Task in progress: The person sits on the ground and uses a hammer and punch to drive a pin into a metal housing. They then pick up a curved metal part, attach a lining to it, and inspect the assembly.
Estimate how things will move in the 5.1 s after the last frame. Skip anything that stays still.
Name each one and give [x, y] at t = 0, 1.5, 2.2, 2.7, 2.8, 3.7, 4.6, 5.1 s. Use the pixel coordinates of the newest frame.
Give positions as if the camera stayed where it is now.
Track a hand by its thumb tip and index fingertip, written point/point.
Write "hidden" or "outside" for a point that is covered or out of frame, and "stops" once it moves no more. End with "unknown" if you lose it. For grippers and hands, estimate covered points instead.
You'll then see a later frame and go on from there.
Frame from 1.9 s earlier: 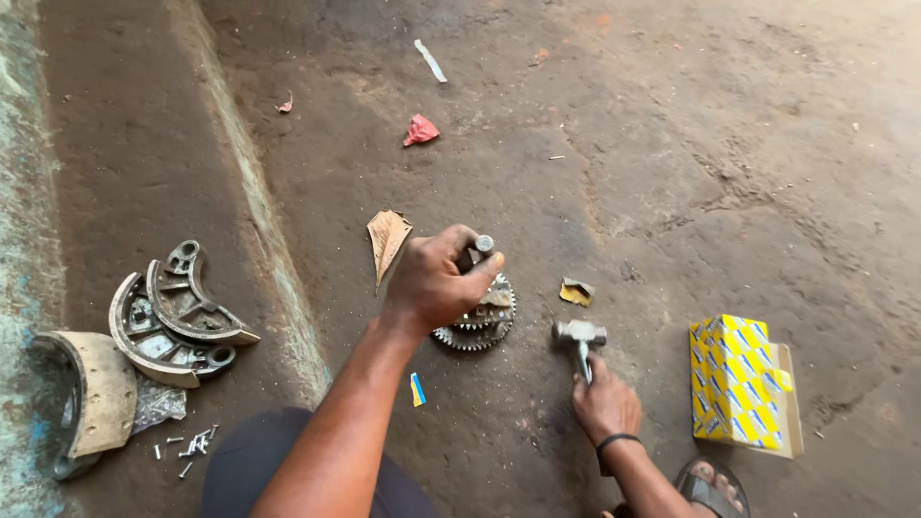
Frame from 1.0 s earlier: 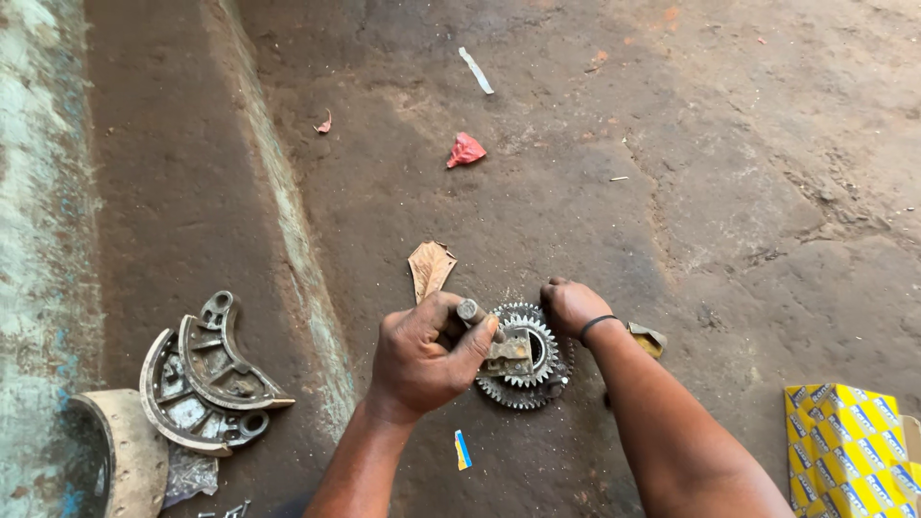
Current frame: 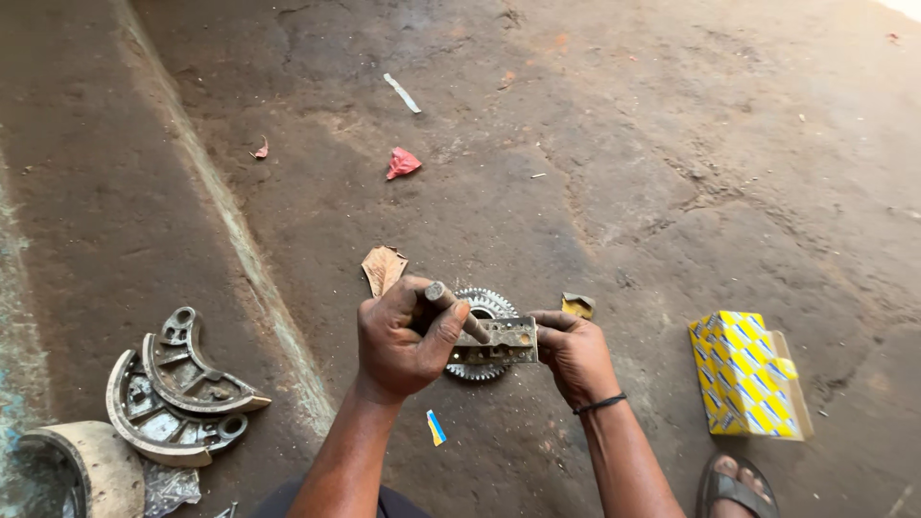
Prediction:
steel rod punch: [458, 312] [463, 320] [460, 314] [472, 316] [477, 319] [496, 330] [524, 307] [546, 323]
curved metal brake shoe without lining: [489, 341] [502, 348] [496, 357] [502, 346] [505, 344] [524, 336] [536, 353] [552, 360]
left hand: [464, 303]/[450, 307] [467, 308]/[456, 312] [451, 295]/[441, 310] [474, 306]/[462, 311] [482, 309]/[467, 311] [521, 331]/[501, 325] [545, 314]/[528, 308] [565, 329]/[546, 321]
right hand: [534, 328]/[528, 319] [563, 332]/[557, 320] [556, 333]/[551, 322] [559, 320]/[545, 320] [563, 321]/[550, 317] [547, 323]/[539, 322] [552, 336]/[542, 333] [557, 341]/[544, 337]

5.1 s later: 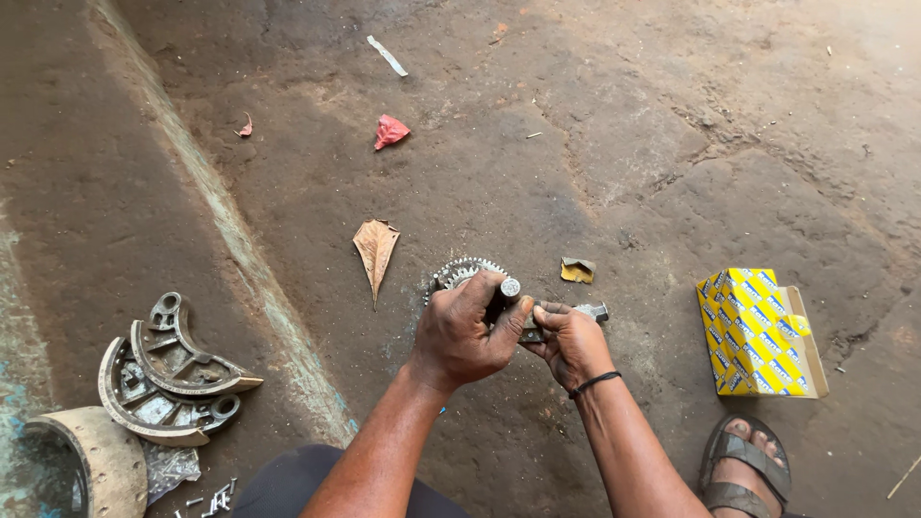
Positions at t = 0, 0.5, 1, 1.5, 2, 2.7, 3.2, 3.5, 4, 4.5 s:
small steel sledge hammer: [593, 314] [593, 314] [593, 314] [593, 314] [593, 314] [593, 314] [596, 326] [658, 204] [596, 270] [618, 231]
steel rod punch: [507, 292] [514, 283] [520, 283] [553, 287] [571, 282] [568, 280] [568, 284] [568, 280] [556, 290] [566, 284]
curved metal brake shoe without lining: [527, 328] [529, 327] [529, 331] [546, 336] [558, 334] [572, 329] stops
left hand: [526, 297]/[506, 291] [532, 291]/[511, 287] [533, 291]/[512, 290] [565, 301]/[546, 289] [583, 295]/[565, 286] [577, 292]/[557, 288] [574, 293]/[553, 291] [570, 291]/[553, 287] [567, 297]/[545, 290] [571, 299]/[549, 305]
right hand: [540, 307]/[528, 304] [534, 306]/[523, 299] [542, 311]/[536, 304] [556, 314]/[551, 308] [562, 315]/[552, 313] [593, 316]/[601, 316] [616, 346]/[629, 342] [696, 254]/[692, 243] [639, 319]/[645, 279] [685, 292]/[686, 241]

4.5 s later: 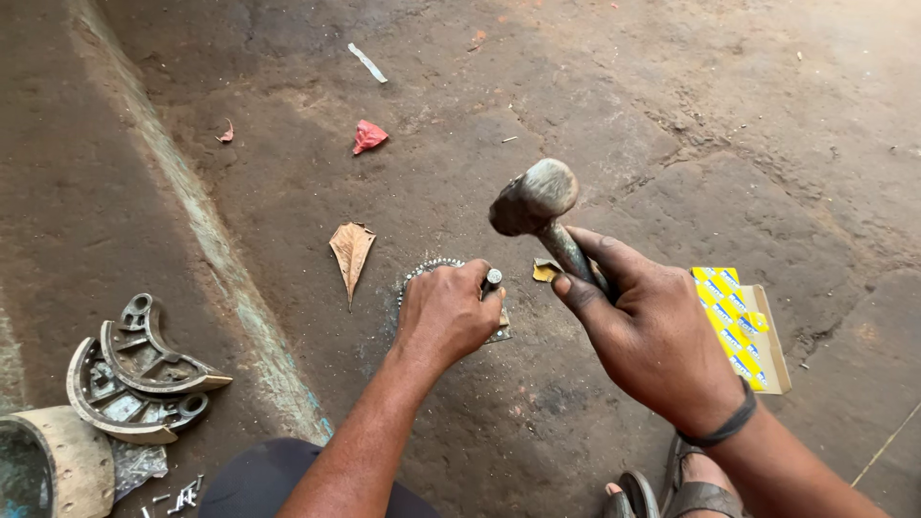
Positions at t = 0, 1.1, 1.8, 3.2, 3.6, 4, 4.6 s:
small steel sledge hammer: [551, 230] [691, 200] [538, 251] [535, 250] [511, 285] [584, 222] [560, 311]
steel rod punch: [492, 279] [488, 279] [485, 282] [485, 280] [477, 285] [484, 281] [470, 277]
curved metal brake shoe without lining: [498, 325] [487, 323] [488, 325] [490, 318] [489, 319] [488, 321] [478, 334]
left hand: [496, 293]/[478, 299] [492, 293]/[483, 283] [487, 296]/[479, 287] [483, 290]/[472, 294] [488, 296]/[477, 289] [483, 290]/[474, 286] [480, 288]/[468, 282]
right hand: [564, 282]/[572, 237] [553, 301]/[562, 221] [557, 317]/[561, 253] [563, 314]/[569, 256] [544, 338]/[537, 285] [573, 284]/[582, 246] [576, 338]/[578, 310]

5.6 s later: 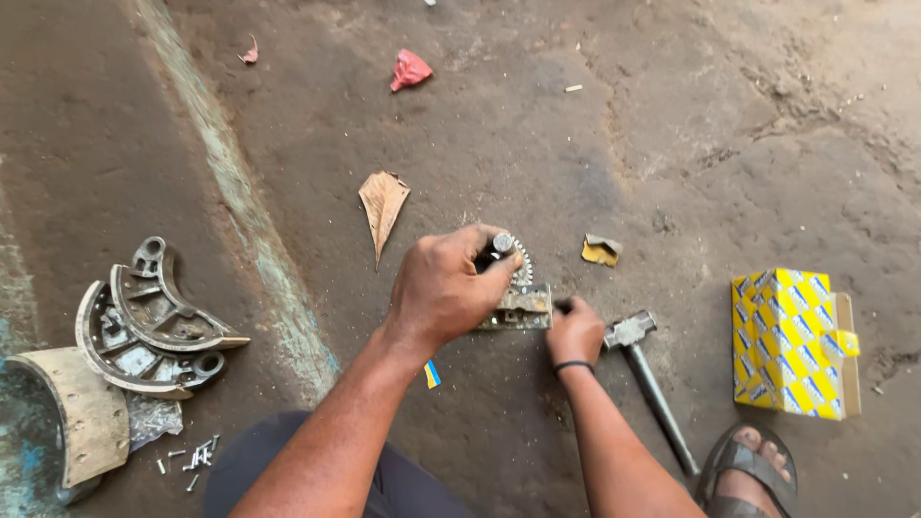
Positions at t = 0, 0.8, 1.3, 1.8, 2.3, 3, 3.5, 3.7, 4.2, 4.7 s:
steel rod punch: [499, 248] [527, 254] [503, 234] [504, 239] [505, 241] [503, 247] [521, 254] [528, 258] [543, 271] [560, 276]
curved metal brake shoe without lining: [515, 307] [526, 297] [517, 284] [510, 283] [510, 285] [509, 289] [515, 296] [522, 303] [531, 322] [545, 326]
left hand: [515, 258]/[506, 245] [533, 269]/[522, 238] [510, 246]/[498, 219] [513, 251]/[501, 222] [514, 257]/[503, 222] [513, 258]/[504, 231] [525, 265]/[522, 248] [531, 267]/[527, 250] [548, 286]/[535, 269] [563, 291]/[550, 272]
right hand: [553, 302]/[561, 299] [560, 280]/[550, 283] [557, 269]/[542, 266] [551, 273]/[540, 270] [550, 279]/[545, 278] [543, 281]/[534, 282] [532, 289]/[526, 289] [532, 294]/[526, 291] [540, 298]/[534, 296] [547, 301]/[540, 303]

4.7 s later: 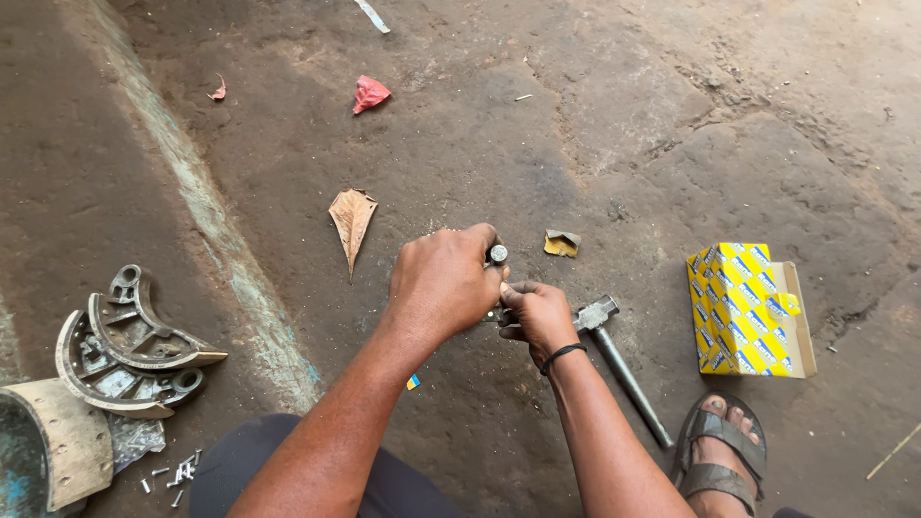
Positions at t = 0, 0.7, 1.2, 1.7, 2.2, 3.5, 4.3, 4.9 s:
small steel sledge hammer: [614, 355] [601, 337] [611, 227] [603, 213] [592, 231] [543, 256] [568, 280] [556, 240]
curved metal brake shoe without lining: [498, 309] [493, 318] [495, 316] [494, 321] [480, 317] stops
left hand: [500, 269]/[488, 254] [508, 272]/[495, 259] [498, 271]/[487, 266] [498, 276]/[489, 268] [484, 266]/[479, 256] [493, 279]/[488, 265] [474, 268]/[474, 257] [486, 273]/[480, 262]
right hand: [505, 289]/[499, 292] [596, 354]/[618, 342] [615, 265]/[614, 249] [587, 263]/[602, 217] [597, 272]/[613, 235] [548, 301]/[556, 260] [568, 323]/[568, 268] [557, 290]/[571, 236]

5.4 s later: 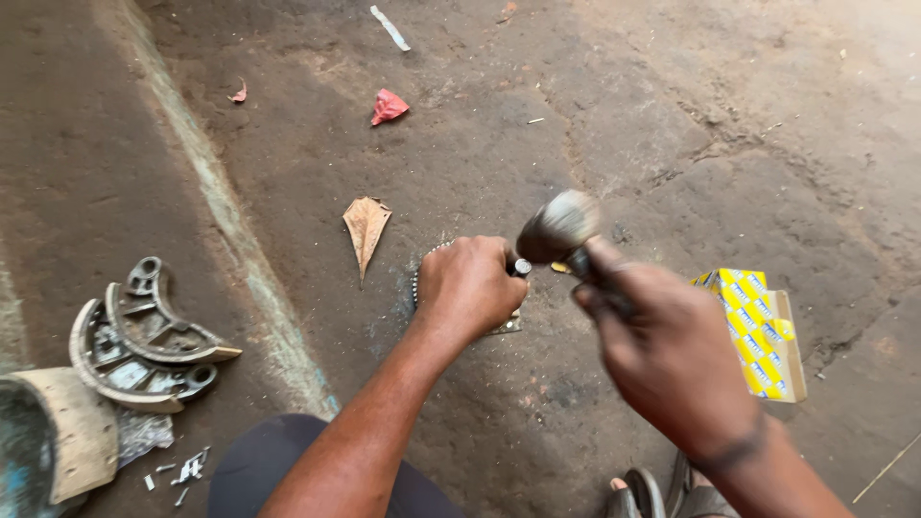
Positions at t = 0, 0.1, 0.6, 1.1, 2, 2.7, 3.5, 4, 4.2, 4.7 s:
small steel sledge hammer: [574, 252] [661, 170] [590, 260] [600, 234] [583, 284] [583, 247] [584, 272] [591, 351] [604, 358] [654, 385]
steel rod punch: [520, 268] [520, 266] [519, 266] [514, 263] [518, 264] [514, 264] [521, 264] [472, 234] [477, 257] [302, 244]
curved metal brake shoe without lining: [507, 322] [508, 319] [507, 322] [504, 318] hidden [510, 318] [513, 319] [504, 299] [519, 289] [484, 244]
left hand: [517, 280]/[510, 273] [514, 277]/[508, 269] [513, 278]/[502, 270] [511, 276]/[500, 268] [520, 275]/[499, 269] [509, 278]/[499, 272] [526, 265]/[508, 260] [480, 230]/[461, 234] [477, 253]/[456, 250] [246, 249]/[267, 250]
right hand: [566, 290]/[569, 230] [583, 278]/[592, 193] [604, 305]/[605, 266] [605, 273]/[620, 229] [586, 327]/[583, 276] [597, 288]/[607, 244] [595, 311]/[603, 273] [589, 340]/[590, 325] [566, 262]/[537, 280] [536, 276]/[505, 243]

